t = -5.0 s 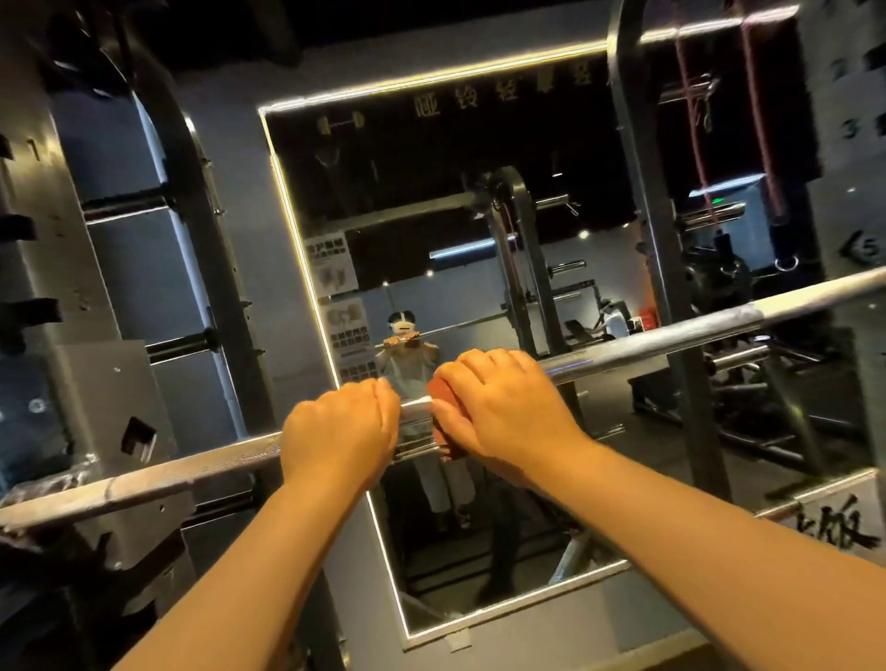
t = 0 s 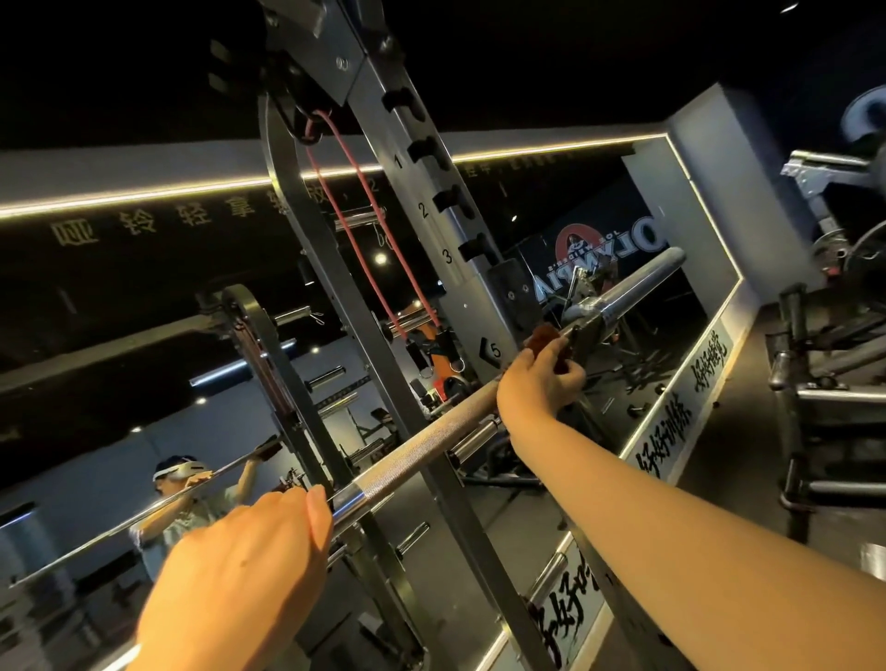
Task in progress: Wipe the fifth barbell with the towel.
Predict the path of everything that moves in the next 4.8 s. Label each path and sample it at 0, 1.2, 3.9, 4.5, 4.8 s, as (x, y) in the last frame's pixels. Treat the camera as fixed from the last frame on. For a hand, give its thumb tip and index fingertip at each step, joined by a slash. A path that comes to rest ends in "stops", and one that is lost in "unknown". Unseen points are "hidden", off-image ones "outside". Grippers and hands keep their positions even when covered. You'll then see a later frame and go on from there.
orange-red towel: hidden (515, 363) (469, 403) (433, 422) (449, 417)

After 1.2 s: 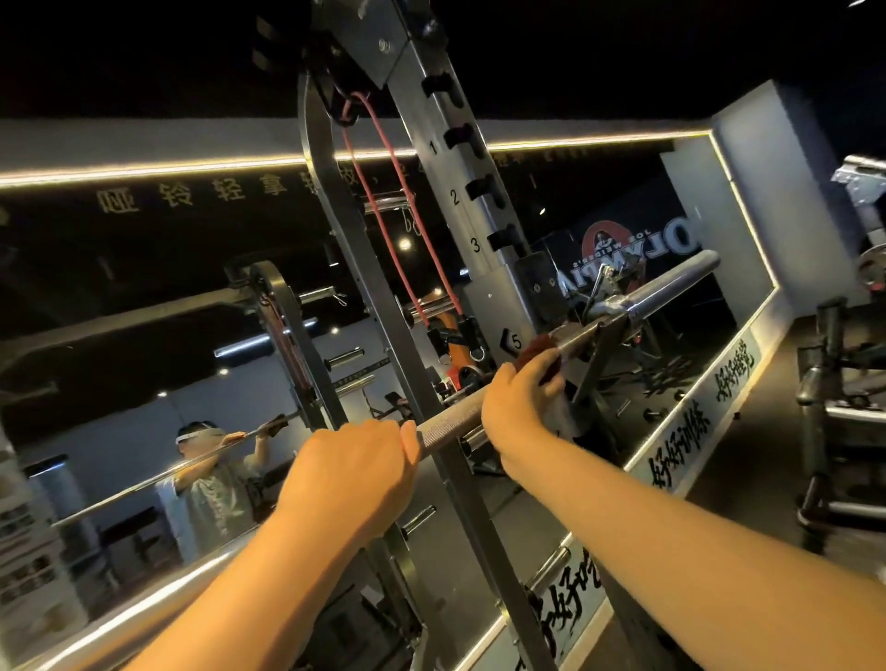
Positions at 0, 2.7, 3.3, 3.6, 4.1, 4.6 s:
orange-red towel: (537, 356) (489, 391) (453, 406) (470, 402) (441, 417) (330, 459)
left hand: (408, 446)/(401, 438) (402, 446)/(397, 441) (340, 478)/(324, 492) (281, 505)/(267, 528) (215, 548)/(204, 565) (138, 571)/(117, 618)
right hand: (512, 361)/(557, 348) (468, 393)/(507, 382) (450, 418)/(483, 413) (437, 421)/(496, 373) (404, 435)/(465, 392) (313, 489)/(304, 455)

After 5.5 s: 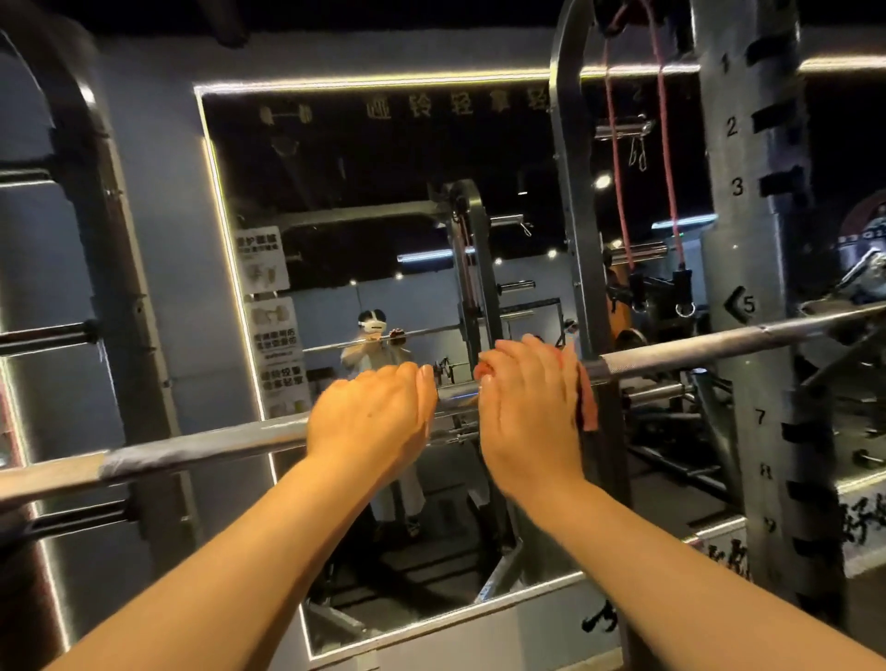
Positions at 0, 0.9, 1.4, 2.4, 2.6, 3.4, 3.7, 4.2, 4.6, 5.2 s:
orange-red towel: (537, 372) (452, 393) (443, 391) (479, 371) (415, 394) (408, 399) (329, 417) (333, 416) (269, 421) (183, 434)
left hand: (428, 368)/(414, 393) (394, 381)/(396, 390) (461, 390)/(445, 364) (554, 370)/(538, 364) (445, 372)/(443, 383) (449, 379)/(390, 362) (351, 396)/(266, 420) (358, 399)/(275, 419) (285, 394)/(219, 401) (211, 413)/(171, 402)
right hand: (494, 375)/(485, 363) (448, 419)/(463, 361) (527, 354)/(505, 345) (537, 328)/(518, 350) (540, 346)/(512, 359) (476, 360)/(434, 343) (429, 381)/(389, 359) (433, 383)/(394, 357) (438, 385)/(394, 359) (384, 384)/(368, 387)

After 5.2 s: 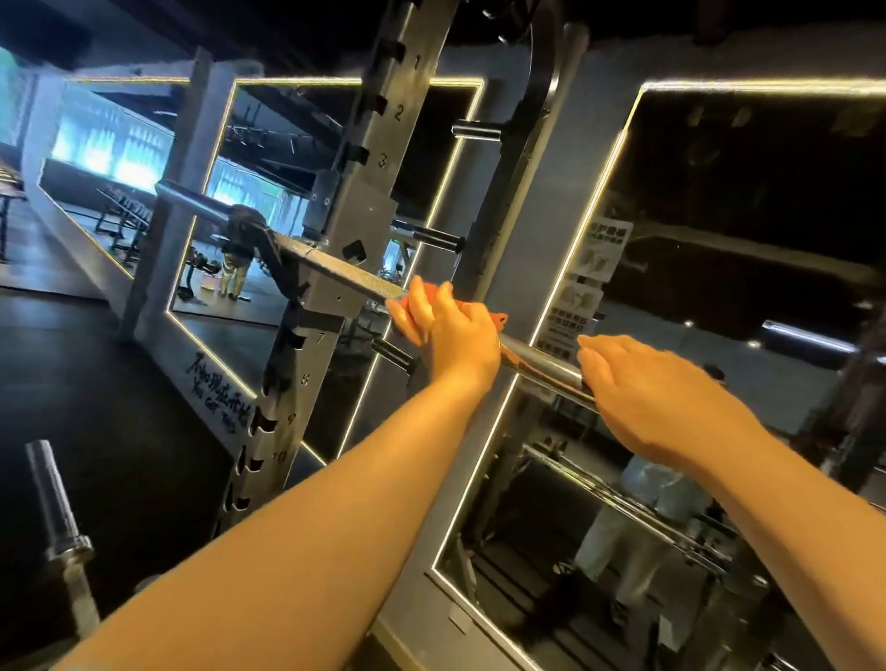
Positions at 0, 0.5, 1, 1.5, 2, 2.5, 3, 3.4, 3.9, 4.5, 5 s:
orange-red towel: (443, 306) (444, 310) (452, 322) (443, 318) (474, 333) (476, 327) (443, 307) (369, 273) (345, 257) (327, 249) (380, 292)
left hand: (464, 301)/(451, 283) (460, 297)/(470, 316) (488, 318)/(484, 342) (460, 324)/(469, 310) (505, 332)/(456, 296) (496, 327)/(442, 298) (494, 329)/(491, 301) (418, 284)/(409, 315) (378, 277)/(373, 299) (368, 260)/(381, 290) (391, 278)/(378, 296)
right hand: (593, 360)/(582, 361) (582, 358)/(574, 329) (579, 357)/(579, 322) (518, 323)/(523, 355) (512, 336)/(514, 344) (509, 333)/(509, 345) (525, 337)/(519, 341) (529, 319)/(531, 339) (465, 334)/(470, 309) (459, 316)/(474, 304) (462, 340)/(465, 285)

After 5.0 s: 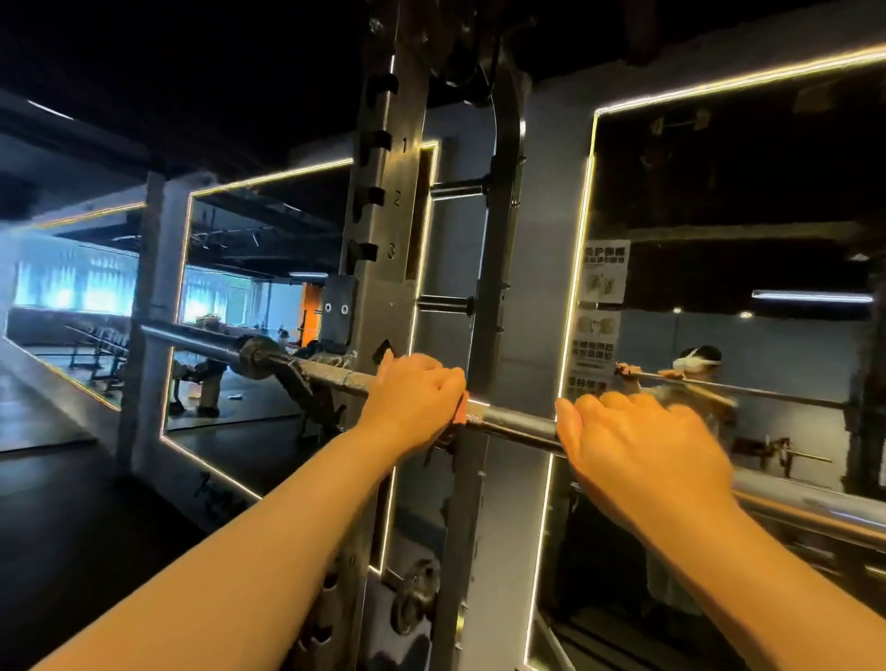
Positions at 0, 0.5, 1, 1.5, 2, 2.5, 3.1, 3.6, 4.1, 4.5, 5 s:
orange-red towel: (446, 405) (452, 402) (442, 393) (461, 425) (419, 391) (454, 421) (444, 407) (441, 411) (422, 408) (443, 414) (420, 422)
left hand: (453, 386)/(445, 412) (469, 392)/(476, 398) (457, 407)/(480, 391) (476, 407)/(467, 414) (442, 405)/(444, 406) (452, 389)/(446, 386) (442, 388)/(429, 388) (438, 390)/(428, 385) (420, 380)/(427, 397) (436, 377)/(418, 395) (412, 379)/(418, 393)
right hand: (578, 452)/(560, 382) (583, 436)/(571, 411) (497, 407)/(500, 394) (512, 435)/(510, 398) (475, 404)/(479, 377) (483, 411)/(489, 397) (475, 405)/(485, 398) (465, 370)/(489, 413) (463, 372)/(490, 410) (464, 371)/(489, 410) (457, 384)/(490, 404)

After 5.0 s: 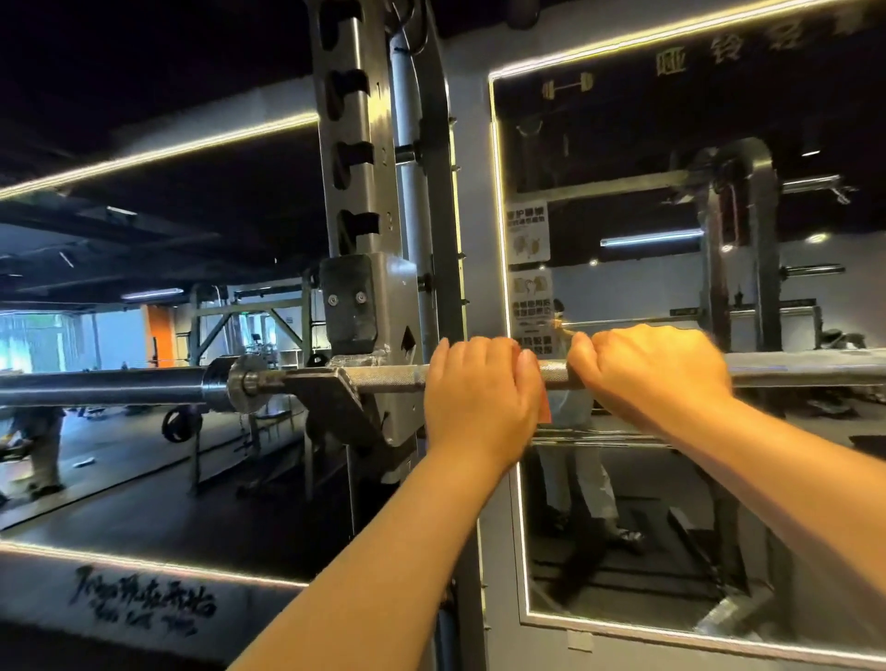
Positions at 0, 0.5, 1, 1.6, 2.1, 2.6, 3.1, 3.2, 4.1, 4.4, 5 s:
orange-red towel: (539, 400) (489, 377) (464, 374) (544, 392) (538, 389) (492, 360) (485, 370) (483, 373) hidden hidden (599, 382)
left hand: (521, 353)/(515, 370) (505, 398)/(490, 356) (470, 387)/(465, 358) (533, 360)/(524, 363) (532, 352)/(511, 368) (545, 385)/(521, 351) (549, 334)/(547, 375) (569, 340)/(562, 380) (564, 341)/(563, 376) (619, 347)/(600, 365) (593, 353)/(581, 357)
right hand: (575, 346)/(603, 360) (575, 339)/(606, 364) (573, 339)/(606, 361) (572, 332)/(603, 364) (575, 348)/(591, 347) (588, 358)/(607, 350) (593, 357)/(615, 358) (595, 356)/(617, 360) (637, 337)/(661, 359) (638, 337)/(655, 360) (643, 338)/(669, 360)

